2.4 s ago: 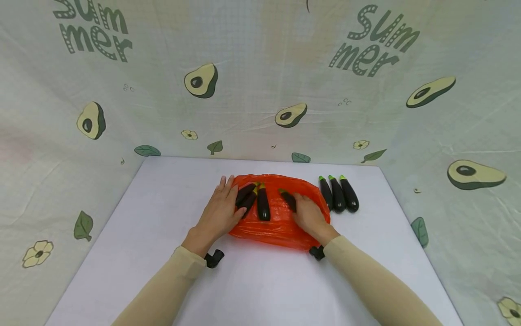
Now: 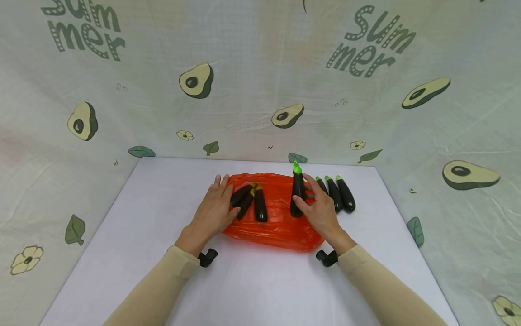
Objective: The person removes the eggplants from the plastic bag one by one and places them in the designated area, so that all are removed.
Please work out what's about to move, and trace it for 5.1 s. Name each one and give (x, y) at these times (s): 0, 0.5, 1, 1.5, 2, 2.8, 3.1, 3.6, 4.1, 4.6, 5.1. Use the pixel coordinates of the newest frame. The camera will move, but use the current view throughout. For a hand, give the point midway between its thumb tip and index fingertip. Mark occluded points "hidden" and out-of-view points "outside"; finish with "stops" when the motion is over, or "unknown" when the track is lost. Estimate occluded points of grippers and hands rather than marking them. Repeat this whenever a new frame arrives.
dark purple eggplant: (298, 191) (302, 191) (306, 188) (319, 179) (349, 174) (367, 183) (367, 189) (362, 191) (361, 192) stops
right hand: (300, 187) (303, 187) (308, 182) (324, 172) (356, 167) (375, 174) (372, 180) (366, 185) (365, 186) stops

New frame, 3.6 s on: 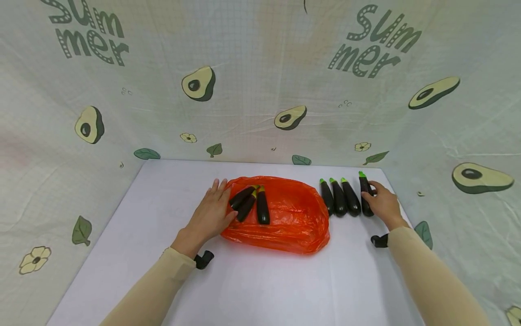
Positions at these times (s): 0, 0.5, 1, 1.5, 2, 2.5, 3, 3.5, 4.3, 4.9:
right hand: (372, 187) (370, 189) (368, 191) (372, 192) (372, 191) (368, 183) (334, 177) (284, 190) (260, 207) (281, 207)

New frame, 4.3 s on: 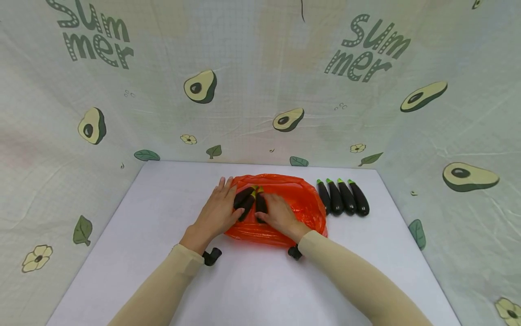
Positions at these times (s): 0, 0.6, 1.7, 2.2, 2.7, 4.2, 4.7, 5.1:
dark purple eggplant: (261, 206) (271, 207) (282, 196) (289, 194) (300, 192) (343, 225) (343, 233) (342, 238)
right hand: (259, 206) (279, 206) (286, 200) (290, 194) (302, 191) (347, 223) (344, 229) (344, 235)

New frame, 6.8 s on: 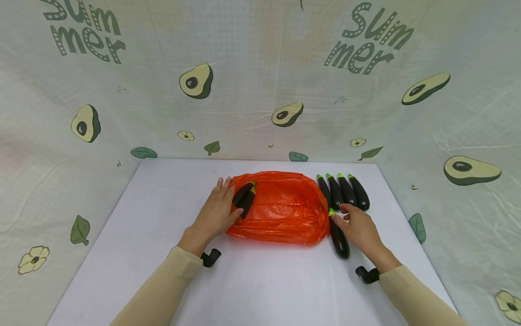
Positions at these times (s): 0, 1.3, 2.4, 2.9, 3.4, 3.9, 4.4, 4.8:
dark purple eggplant: (247, 202) (248, 202) (247, 200) (258, 203) (264, 199) (264, 197) (271, 191) (282, 190)
right hand: (340, 214) (249, 201) (246, 201) (266, 199) (268, 203) (269, 203) (272, 196) (283, 191)

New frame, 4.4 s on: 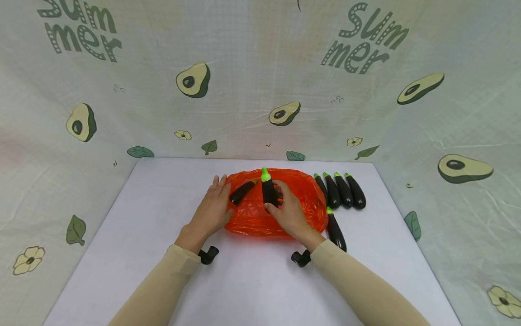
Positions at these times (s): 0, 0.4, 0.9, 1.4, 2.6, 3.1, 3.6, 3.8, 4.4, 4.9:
dark purple eggplant: (269, 190) (280, 189) (296, 188) (316, 188) (357, 223) (357, 229) (354, 229) (353, 230) (351, 230) (349, 229)
right hand: (270, 195) (281, 190) (297, 188) (318, 187) (358, 222) (357, 227) (355, 228) (355, 228) (355, 225) (349, 207)

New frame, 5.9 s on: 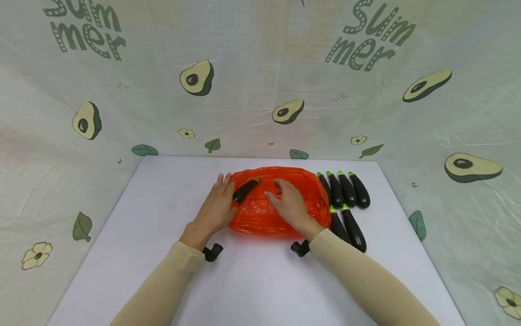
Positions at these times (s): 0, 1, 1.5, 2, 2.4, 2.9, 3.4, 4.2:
dark purple eggplant: (246, 189) (242, 190) (240, 193) (244, 195) (266, 192) (270, 189) (270, 188) (276, 192)
right hand: (271, 189) (236, 189) (234, 197) (243, 196) (267, 204) (272, 184) (273, 182) (279, 181)

